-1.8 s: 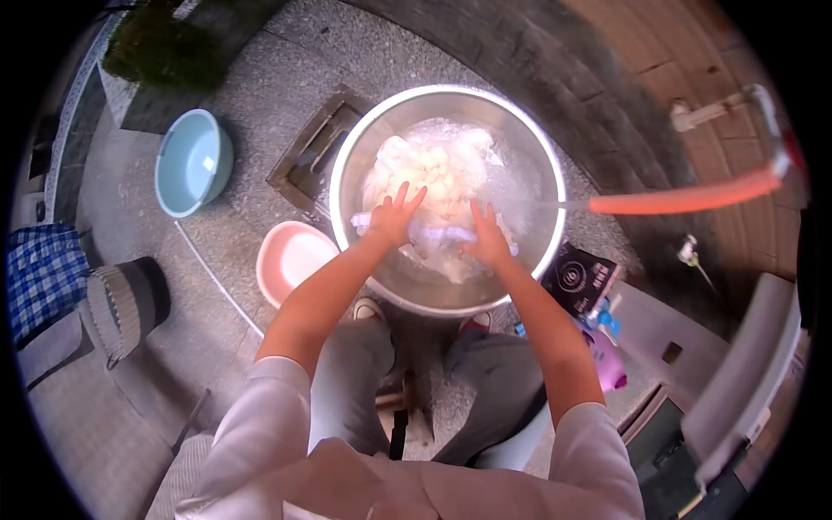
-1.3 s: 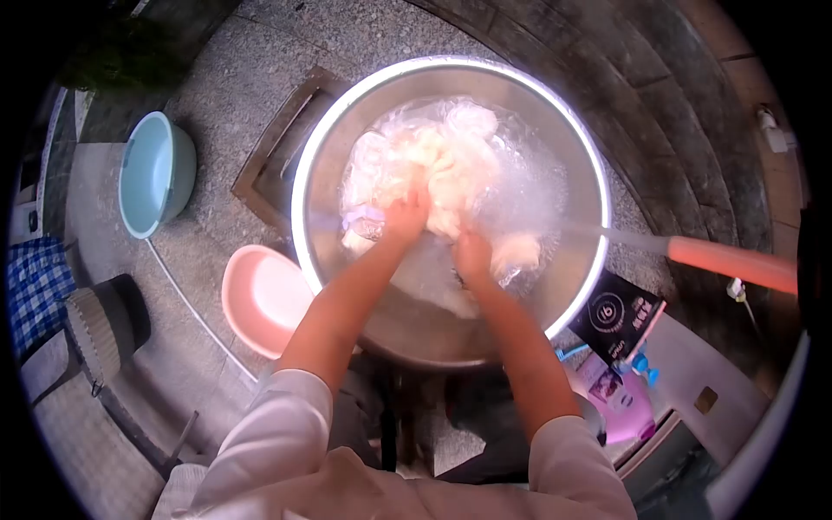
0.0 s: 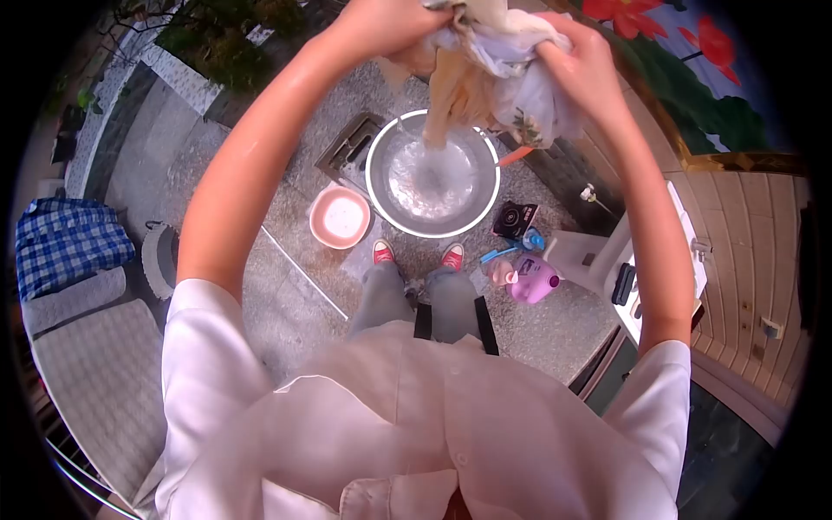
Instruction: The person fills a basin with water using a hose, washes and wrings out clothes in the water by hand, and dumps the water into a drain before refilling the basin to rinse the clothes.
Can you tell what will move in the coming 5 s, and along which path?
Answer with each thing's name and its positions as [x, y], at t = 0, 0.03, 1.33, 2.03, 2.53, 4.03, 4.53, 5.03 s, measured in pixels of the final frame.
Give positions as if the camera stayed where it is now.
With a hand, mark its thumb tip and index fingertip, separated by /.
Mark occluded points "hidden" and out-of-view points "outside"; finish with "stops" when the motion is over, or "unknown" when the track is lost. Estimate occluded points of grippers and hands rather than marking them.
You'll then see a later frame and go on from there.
wet cream sheer garment: [484, 65] [482, 68] [425, 174] [481, 118] [487, 85] [432, 185] [463, 139] [513, 61]
left hand: [466, 12]/outside [467, 19]/[465, 3] [417, 191]/[417, 182] [448, 104]/[456, 87] [458, 65]/[464, 35] [423, 199]/[416, 188] [447, 142]/[437, 122] [481, 66]/[461, 29]
right hand: [539, 46]/[529, 24] [535, 50]/[524, 28] [446, 194]/[447, 187] [518, 129]/[513, 121] [538, 78]/[532, 68] [445, 199]/[446, 191] [491, 144]/[489, 130] [554, 57]/[555, 42]

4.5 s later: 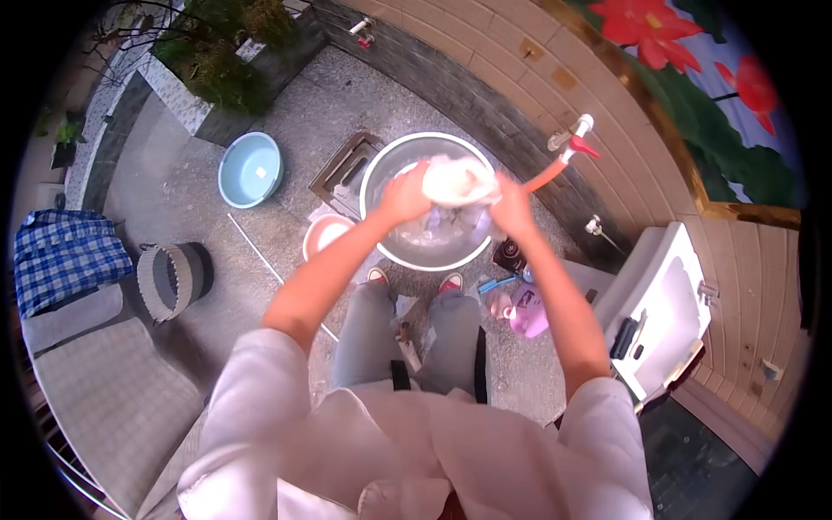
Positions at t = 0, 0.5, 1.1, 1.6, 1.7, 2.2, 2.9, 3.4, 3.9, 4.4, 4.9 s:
wet cream sheer garment: [458, 190] [520, 130] [435, 209] [425, 204] [424, 200] [422, 210] [442, 169] [460, 115] [449, 145] [469, 136] [556, 129]
left hand: [438, 195]/[428, 170] [473, 141]/[449, 78] [412, 218]/[415, 193] [412, 220]/[418, 196] [413, 221]/[415, 197] [413, 224]/[415, 212] [430, 172]/[436, 157] [446, 80]/[467, 2] [419, 171]/[422, 119] [439, 236]/[407, 157] [424, 148]/[429, 129]
right hand: [489, 195]/[488, 179] [579, 125]/[581, 98] [456, 214]/[455, 203] [432, 230]/[433, 204] [432, 227]/[433, 205] [436, 228]/[436, 217] [449, 198]/[469, 119] [449, 101]/[464, 51] [465, 126]/[475, 93] [484, 117]/[501, 78] [636, 130]/[650, 89]

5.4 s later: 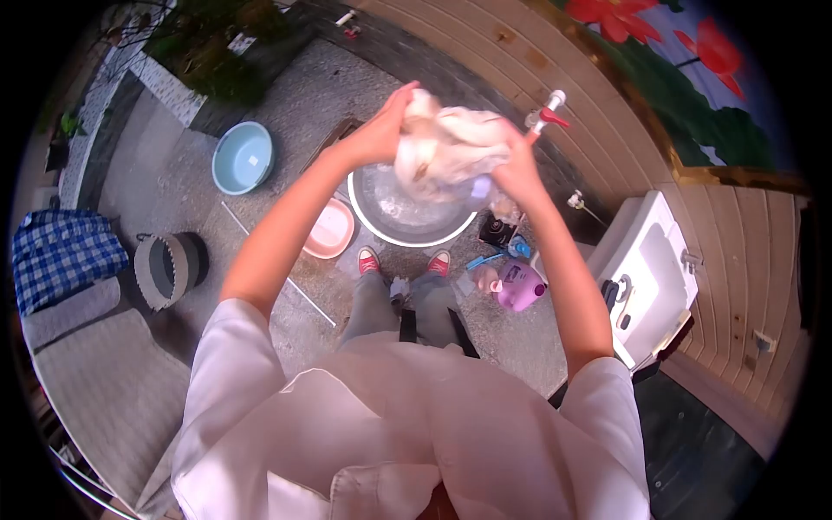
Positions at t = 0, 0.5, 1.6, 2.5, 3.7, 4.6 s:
wet cream sheer garment: [449, 149] [446, 147] [344, 120] [278, 148] [178, 234] [257, 237]
left hand: [428, 153]/[422, 85] [453, 151]/[458, 116] [325, 115]/[318, 102] [219, 165]/[224, 147] [129, 271]/[131, 254] [239, 241]/[241, 234]
right hand: [470, 156]/[475, 124] [466, 145]/[455, 104] [505, 160]/[520, 141] [380, 188]/[383, 171] [248, 225]/[245, 219] [358, 232]/[356, 228]

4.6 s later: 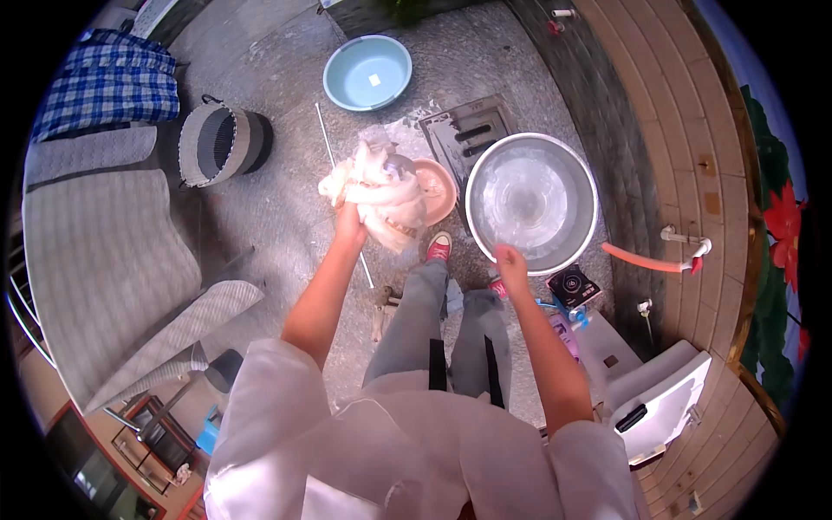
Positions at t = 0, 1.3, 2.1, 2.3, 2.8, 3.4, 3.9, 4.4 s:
wet cream sheer garment: [381, 191] [413, 184] [423, 188] stops
large stainless steel basin: [532, 204] [532, 204] [532, 204] [527, 202] [531, 206] [532, 225] stops
left hand: [361, 187]/[363, 177] [409, 183]/[397, 173] [464, 216]/[449, 210] [468, 219]/[461, 218] [477, 223]/[470, 227] [477, 242]/[472, 247] [473, 245]/[472, 249] [468, 245]/[467, 248]
right hand: [496, 254]/[495, 247] [511, 285]/[507, 280] [536, 282]/[538, 280] [537, 275]/[534, 279] [545, 270]/[542, 273] [562, 283]/[560, 285] [569, 278]/[566, 282] [565, 267]/[562, 272]

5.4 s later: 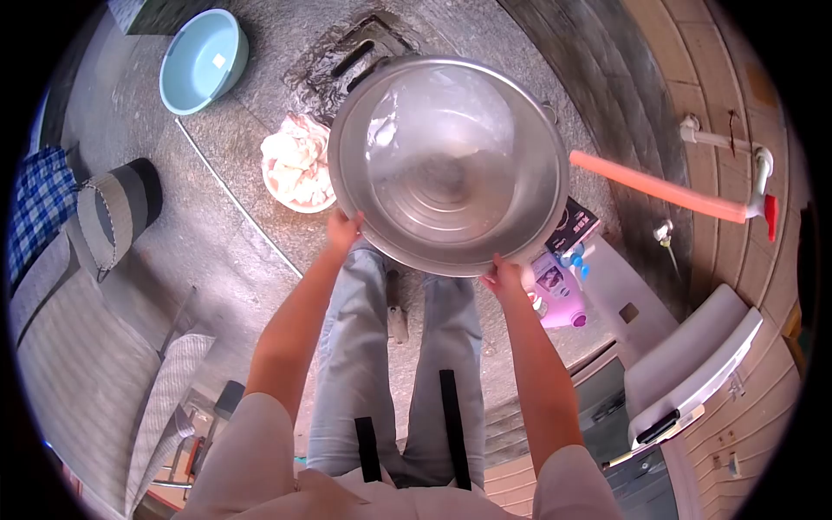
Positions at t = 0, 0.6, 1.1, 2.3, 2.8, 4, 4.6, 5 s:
large stainless steel basin: [449, 166] [452, 171] [462, 160] [470, 205] [486, 216] [472, 130] [477, 122] [483, 129]
left hand: [361, 211]/[356, 214] [372, 220]/[367, 215] [372, 213]/[368, 211] [365, 230]/[366, 233] [375, 235]/[372, 241] [392, 182]/[382, 174] [408, 198]/[410, 197] [439, 211]/[440, 212]
right hand: [493, 254]/[494, 255] [498, 261]/[497, 260] [532, 229]/[532, 229] [513, 209]/[516, 217] [523, 220]/[526, 236] [570, 218]/[568, 213] [769, 220]/[779, 215] [776, 226]/[764, 205]

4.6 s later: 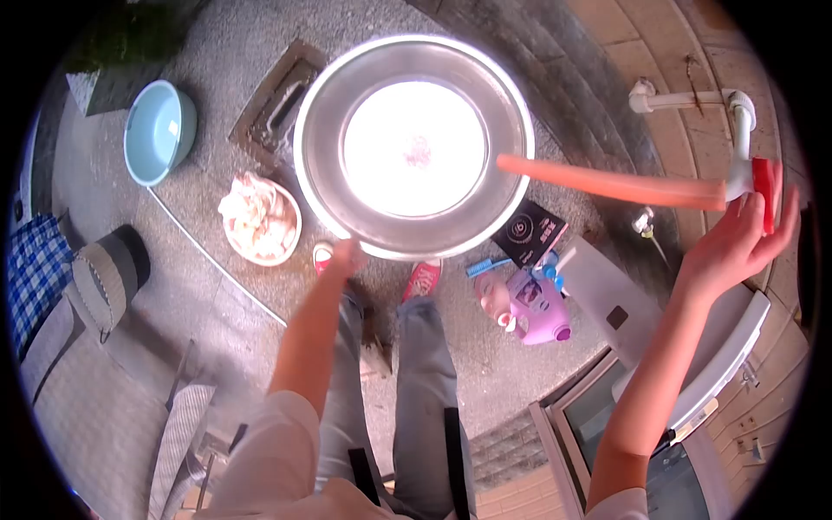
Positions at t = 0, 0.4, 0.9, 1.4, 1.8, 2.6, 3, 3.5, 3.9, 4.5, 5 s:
wet cream sheer garment: [257, 216] [257, 216] [257, 216] [257, 216] [257, 216] [257, 216] [256, 214] [236, 245] [184, 307] [100, 474] [98, 437]
red faucet handle: [764, 191] [760, 175] [759, 182] [762, 186] [768, 196] stops
left hand: [355, 239]/[359, 238] [392, 246]/[395, 246] [397, 276]/[400, 273] [329, 343]/[335, 339] [265, 379]/[273, 373] [224, 303]/[217, 292] [249, 217]/[245, 222] [231, 262]/[229, 252] [162, 334]/[185, 307] [58, 425]/[60, 427] [71, 396]/[73, 402]
right hand: [763, 199]/[777, 187] [775, 208]/[751, 177] [777, 210]/[760, 180] [775, 195]/[762, 177] [560, 346]/[554, 338] [321, 284]/[329, 276] [258, 210]/[277, 205] [233, 258]/[238, 241] [159, 338]/[163, 305] unknown

